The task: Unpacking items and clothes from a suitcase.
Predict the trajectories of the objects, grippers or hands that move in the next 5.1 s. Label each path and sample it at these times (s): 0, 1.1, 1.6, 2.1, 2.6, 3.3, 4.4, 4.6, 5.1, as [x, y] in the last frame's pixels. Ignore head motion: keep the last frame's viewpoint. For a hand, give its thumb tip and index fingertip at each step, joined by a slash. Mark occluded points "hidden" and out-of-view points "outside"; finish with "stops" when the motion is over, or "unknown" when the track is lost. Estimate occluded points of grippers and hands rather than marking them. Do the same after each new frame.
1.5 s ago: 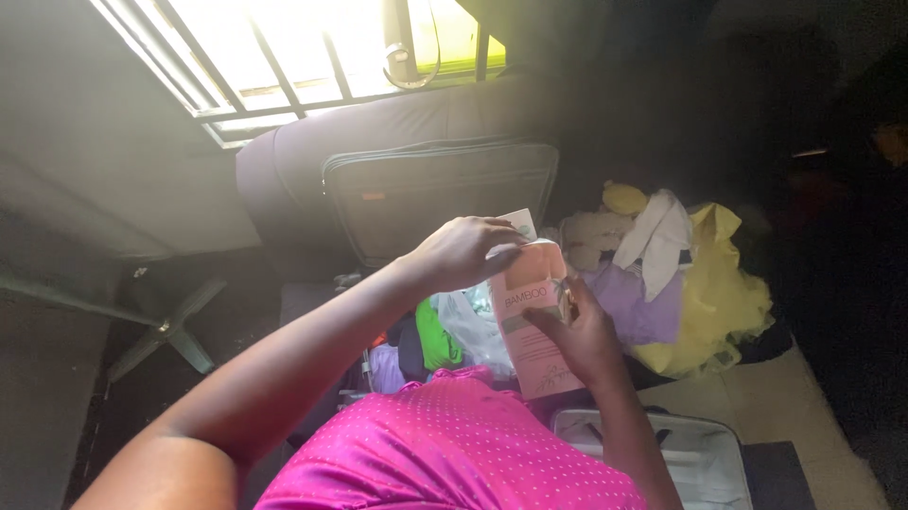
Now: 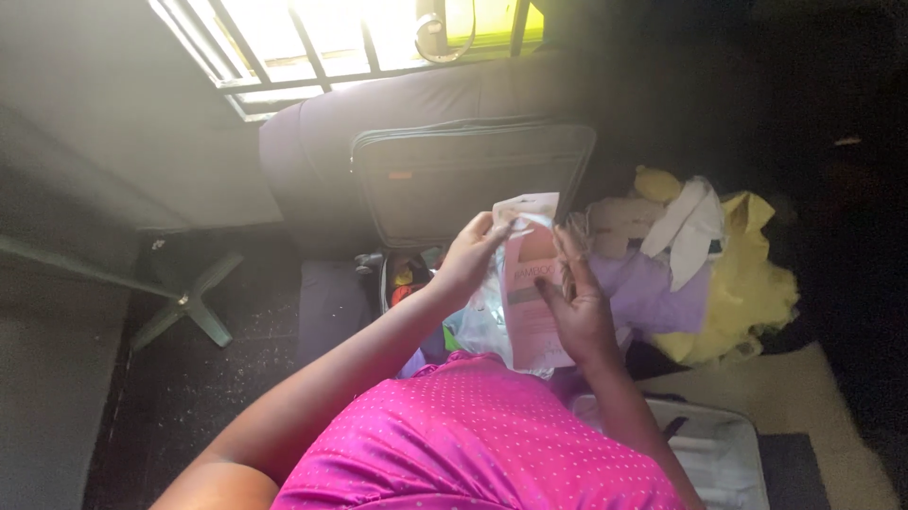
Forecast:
pink and white bamboo box: [533, 290] [513, 357] [604, 360] [637, 318] [600, 302] [559, 272] [595, 277] [597, 287] [611, 311]
clear plastic bag of small items: [482, 319] [412, 397] [551, 336] [578, 288] [646, 298] [596, 264] [630, 271] [634, 289] [653, 312]
teal packet in clear wrap: hidden hidden [540, 347] [574, 305] hidden hidden [626, 284] [632, 305] [653, 335]
small suitcase with pale lining: [695, 453] [695, 453] [695, 453] [695, 453] [695, 453] [655, 417] [638, 380] [636, 390] [650, 380]
left hand: [505, 224]/[513, 224] [415, 351]/[404, 353] [522, 322]/[519, 322] [557, 287]/[554, 290] [606, 284]/[596, 277] [561, 255]/[556, 254] [603, 254]/[601, 252] [605, 265]/[604, 262] [626, 289]/[625, 287]
right hand: [536, 279]/[561, 228] [521, 346]/[536, 319] [616, 357]/[615, 347] [653, 315]/[652, 317] [618, 296]/[614, 302] [552, 343]/[565, 332] [550, 343]/[548, 343] [544, 363]/[544, 362] [645, 471]/[639, 489]

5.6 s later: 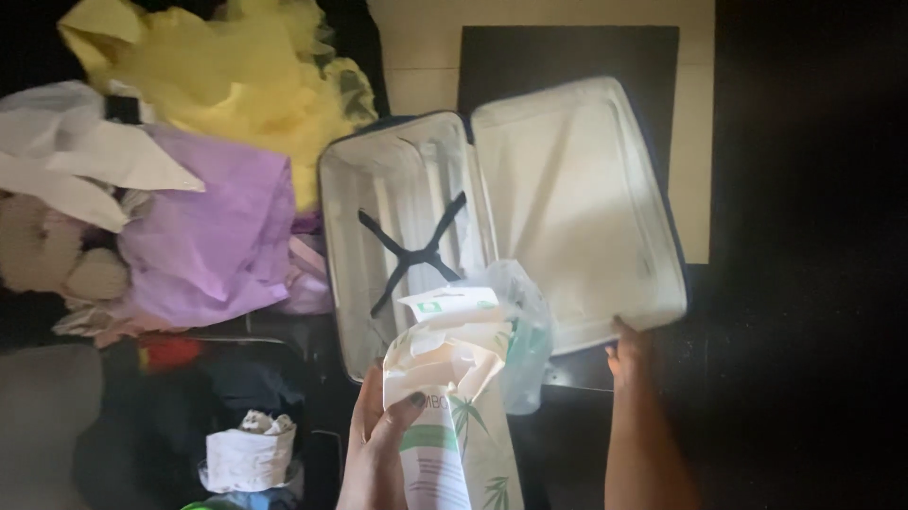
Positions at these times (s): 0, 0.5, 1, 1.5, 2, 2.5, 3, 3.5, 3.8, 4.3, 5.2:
pink and white bamboo box: [451, 418] [520, 395] [573, 402] [635, 333] [583, 315] stops
clear plastic bag of small items: [516, 326] [563, 301] [571, 309] [514, 384] [494, 377] [462, 384] [504, 391] [489, 386] [492, 422] [487, 451] outside
teal packet in clear wrap: [528, 347] [526, 327] [525, 312] [492, 391] [473, 386] [399, 393] [410, 346] [413, 345] [388, 389] outside outside
small suitcase with pale lining: [494, 229] [463, 175] stops
left hand: [417, 402]/[412, 353] [484, 379]/[486, 350] [550, 359]/[524, 351] [470, 349]/[485, 354] [449, 343]/[465, 337] [501, 476]/[517, 446] [388, 359]/[352, 333] [402, 356]/[402, 346] [402, 428]/[391, 387] outside outside
right hand: [613, 319]/[630, 317] [602, 238]/[611, 229] [564, 388]/[580, 348] [636, 334]/[646, 317] [531, 359]/[523, 367] [477, 382]/[481, 351] [511, 373]/[506, 353] [425, 381]/[422, 349] [459, 381]/[459, 352] [529, 445]/[527, 406] outside

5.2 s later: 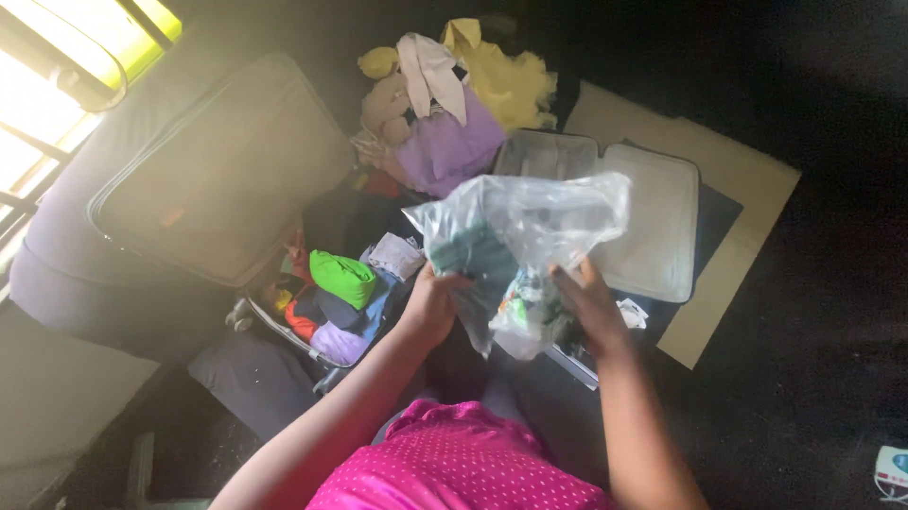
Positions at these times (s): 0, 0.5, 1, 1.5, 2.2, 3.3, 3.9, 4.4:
clear plastic bag of small items: [542, 255] [551, 259] [555, 280] [557, 295] [572, 305] [475, 339] [510, 284] [533, 303]
teal packet in clear wrap: [472, 269] [481, 248] [490, 313] [475, 340] [496, 315] [471, 200] [465, 299] [484, 271]
left hand: [464, 282]/[463, 246] [463, 268]/[446, 211] [519, 280]/[516, 249] [533, 311]/[543, 281] [516, 263]/[524, 248] [414, 211]/[417, 201] [472, 273]/[474, 241] [453, 243]/[443, 226]
right hand: [551, 271]/[560, 251] [577, 264]/[573, 248] [571, 253]/[564, 244] [547, 267]/[547, 225] [563, 258]/[568, 190] [481, 286]/[474, 285] [487, 238]/[480, 232] [514, 235]/[512, 221]

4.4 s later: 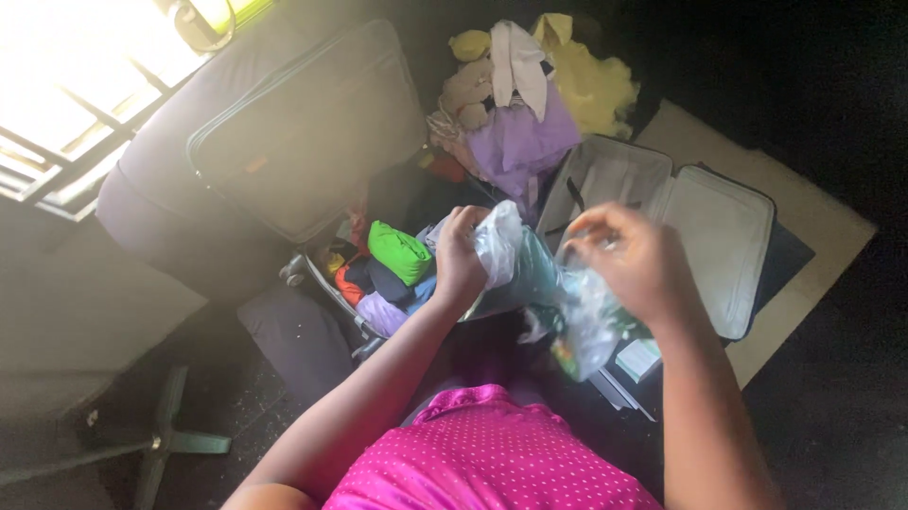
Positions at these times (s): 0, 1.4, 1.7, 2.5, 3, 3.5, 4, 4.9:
pink and white bamboo box: [638, 357] [638, 357] [638, 357] [638, 357] [638, 357] [638, 357] [638, 357] [600, 351]
clear plastic bag of small items: [579, 315] [556, 323] [548, 326] [555, 345] [557, 349] [532, 351] [523, 332] [538, 359]
teal packet in clear wrap: [528, 272] [612, 238] [610, 240] [625, 298] [633, 332] [624, 295] [591, 292] [587, 287]
left hand: [501, 239]/[494, 221] [564, 254]/[560, 253] [566, 263]/[559, 250] [563, 294]/[569, 245] [557, 298]/[573, 265] [536, 308]/[534, 272] [521, 297]/[525, 291] [532, 294]/[533, 295]
right hand: [575, 245]/[575, 230] [585, 271]/[605, 271] [576, 275]/[584, 263] [590, 269]/[595, 266] [619, 291]/[618, 290] [567, 331]/[571, 326] [553, 328]/[558, 333] [578, 356]/[579, 370]

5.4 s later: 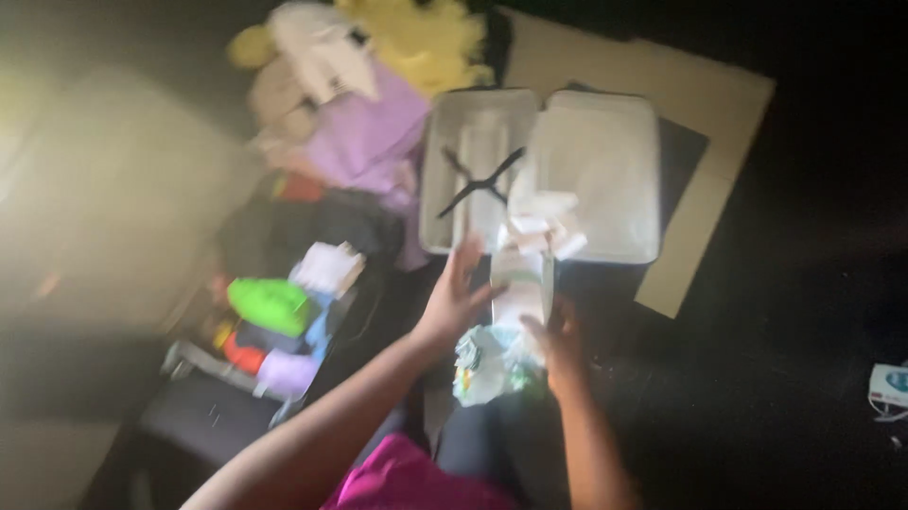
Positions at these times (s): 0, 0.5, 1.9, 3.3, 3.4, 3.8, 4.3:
pink and white bamboo box: [528, 272] outside outside [325, 482] [326, 480] [355, 452] [407, 434]
clear plastic bag of small items: [494, 364] [473, 428] [476, 429] [483, 417] [483, 416] [487, 413] [509, 388]
left hand: [500, 289]/[476, 242] [381, 341]/[319, 303] [415, 364]/[417, 346] [449, 369]/[437, 329] [449, 368]/[442, 333] [442, 334]/[436, 324] [405, 323]/[413, 308]
right hand: [523, 321]/[539, 301] [484, 367]/[493, 327] [466, 369]/[460, 324] [481, 347]/[473, 306] [480, 347]/[473, 305] [482, 335]/[477, 296] [528, 315]/[529, 280]

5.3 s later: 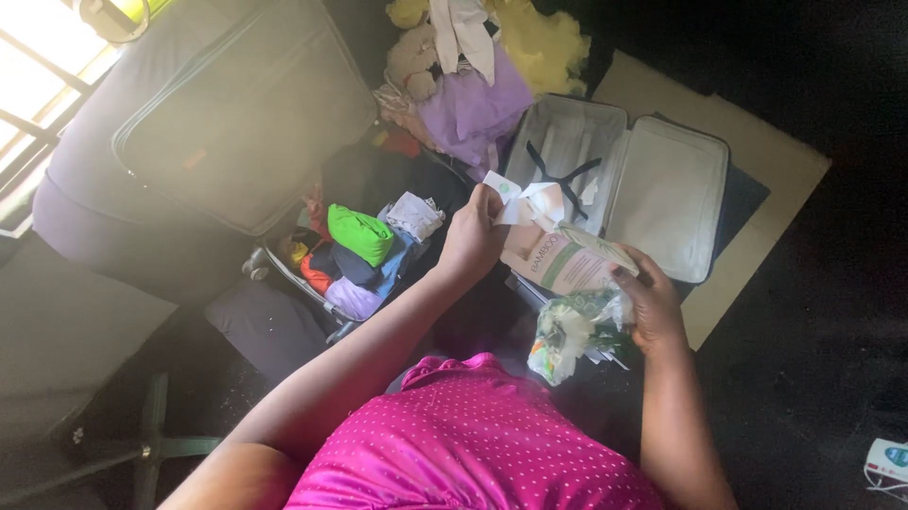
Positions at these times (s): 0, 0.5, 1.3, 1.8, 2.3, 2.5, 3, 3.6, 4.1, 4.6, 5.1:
pink and white bamboo box: [562, 252] [561, 253] [558, 249] [565, 253] [574, 255] [573, 256] [537, 273] [487, 293] [488, 283] [489, 285] [481, 307]
clear plastic bag of small items: [573, 333] [568, 326] [563, 330] [570, 337] [574, 335] [573, 337] [530, 354] [522, 334] [504, 324] [516, 322] [525, 328]
pink bamboo-label pouch: hidden hidden [507, 202] [506, 220] [510, 217] [506, 217] [486, 200] [503, 216] [500, 222] [504, 216] [511, 227]
left hand: [508, 224]/[494, 205] [521, 235]/[511, 222] [501, 211]/[491, 194] [486, 202]/[476, 195] [482, 190]/[473, 178] [482, 190]/[473, 180] [488, 228]/[492, 203] [472, 228]/[478, 229] [470, 222]/[486, 209] [479, 233]/[484, 221] [489, 240]/[494, 237]
right hand: [615, 270]/[616, 248] [616, 269]/[616, 243] [605, 273]/[610, 248] [614, 279]/[618, 255] [620, 280]/[623, 257] [620, 281]/[620, 260] [568, 301]/[565, 282] [509, 253]/[517, 235] [509, 272]/[504, 261] [506, 235]/[502, 207] [512, 245]/[508, 218]

